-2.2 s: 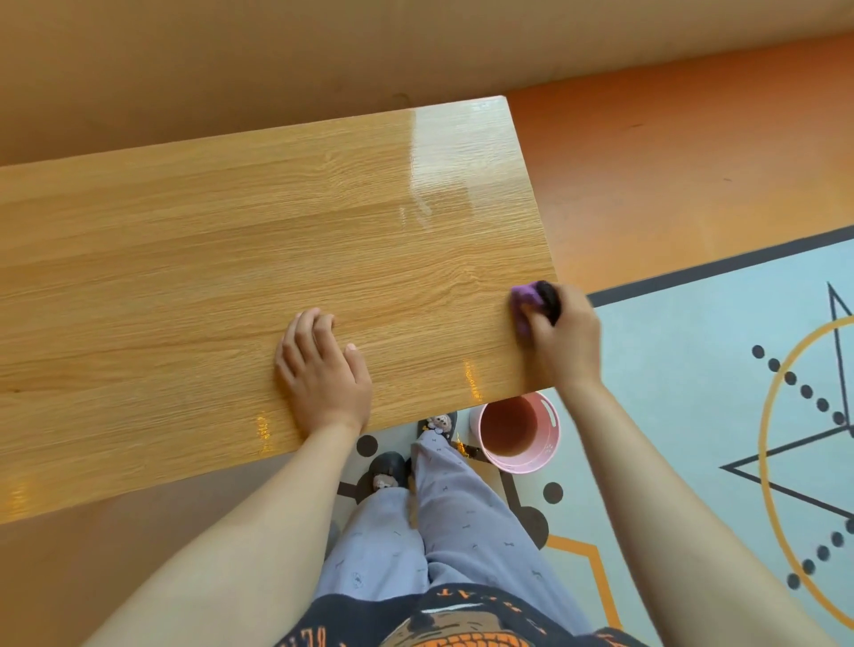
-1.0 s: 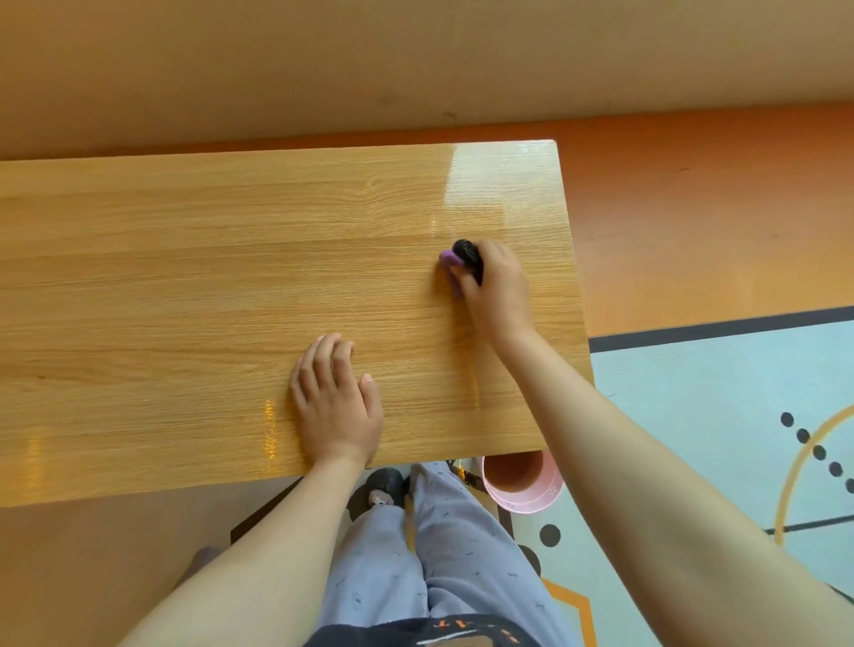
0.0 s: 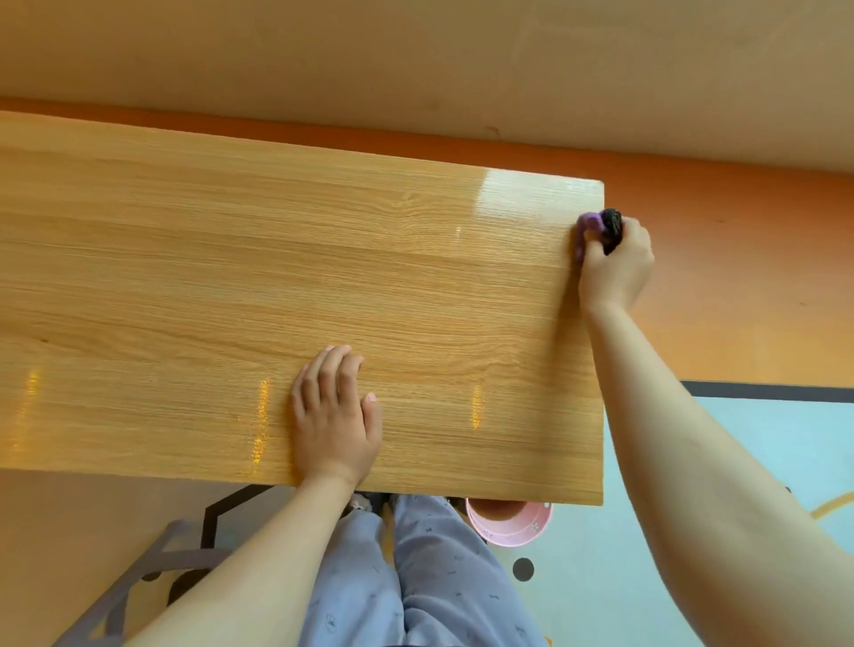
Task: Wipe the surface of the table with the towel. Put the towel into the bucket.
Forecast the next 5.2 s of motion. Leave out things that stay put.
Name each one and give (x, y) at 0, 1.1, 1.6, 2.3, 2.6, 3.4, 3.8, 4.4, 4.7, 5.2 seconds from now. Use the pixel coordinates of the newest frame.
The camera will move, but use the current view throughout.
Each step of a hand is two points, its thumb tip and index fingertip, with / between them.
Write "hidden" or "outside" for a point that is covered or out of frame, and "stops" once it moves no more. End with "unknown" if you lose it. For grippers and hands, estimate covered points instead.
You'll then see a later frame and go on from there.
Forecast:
purple towel with black trim: (598, 228) (500, 173) (601, 183) (604, 373) (599, 483) (270, 411) (378, 463) (556, 643) outside outside
left hand: (365, 395)/(353, 361) (365, 396)/(352, 360) (364, 396)/(352, 363) (366, 399)/(356, 366) (362, 398)/(357, 367) (220, 455)/(228, 420) (222, 454)/(227, 419) (406, 532)/(435, 509) outside outside
right hand: (601, 227)/(608, 228) (505, 170)/(510, 165) (601, 181)/(607, 175) (599, 378)/(605, 366) (595, 483)/(598, 475) (261, 416)/(285, 414) (371, 467)/(382, 470) (554, 639)/(580, 604) outside outside

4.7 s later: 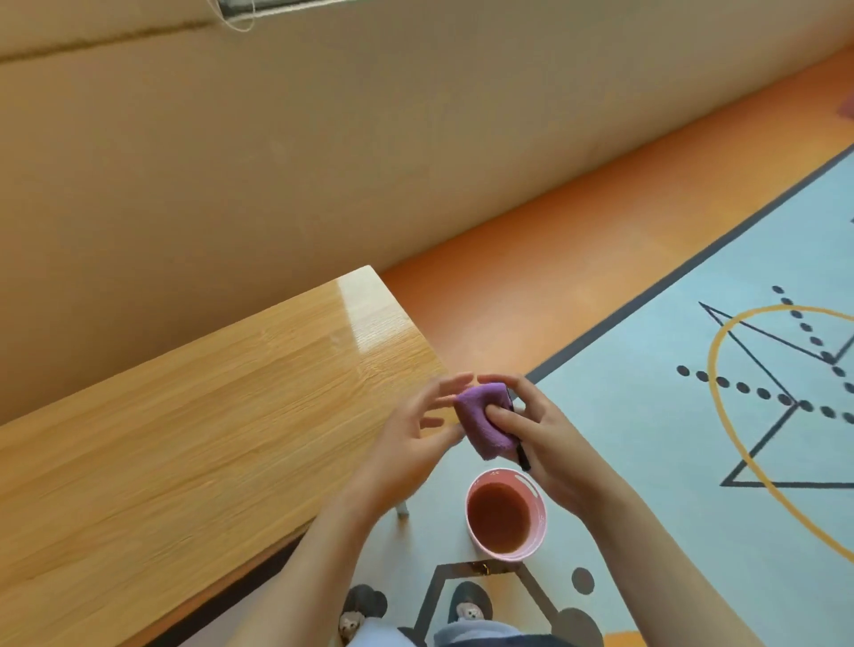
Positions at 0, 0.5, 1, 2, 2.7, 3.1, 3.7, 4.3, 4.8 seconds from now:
purple towel with black trim: (487, 419) (470, 398) (438, 396) (450, 414) (449, 445) (447, 434) (450, 437) (529, 498) (493, 515)
left hand: (466, 420)/(477, 376) (464, 394)/(466, 379) (438, 385)/(417, 386) (429, 431)/(428, 418) (451, 441)/(457, 412) (429, 403)/(421, 398) (424, 425)/(419, 401) (509, 460)/(511, 471) (487, 516)/(485, 498)
right hand: (486, 411)/(473, 384) (471, 379)/(456, 361) (466, 366)/(450, 360) (483, 397)/(484, 387) (450, 403)/(460, 391) (493, 380)/(503, 367) (478, 425)/(458, 427) (555, 511)/(551, 490) (506, 519)/(508, 508)

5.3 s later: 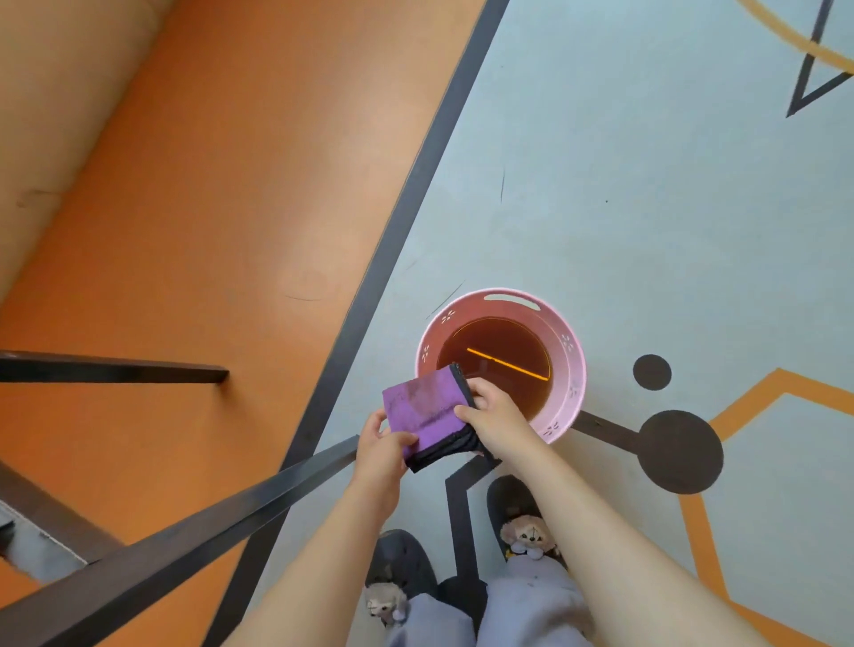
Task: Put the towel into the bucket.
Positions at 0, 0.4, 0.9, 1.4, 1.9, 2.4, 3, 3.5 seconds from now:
left hand: (416, 442)/(407, 411) (431, 444)/(436, 425) (410, 440)/(403, 419) (408, 452)/(400, 422) unknown
right hand: (460, 409)/(450, 394) (457, 416)/(458, 399) (476, 403)/(454, 384) (477, 428)/(463, 402) unknown

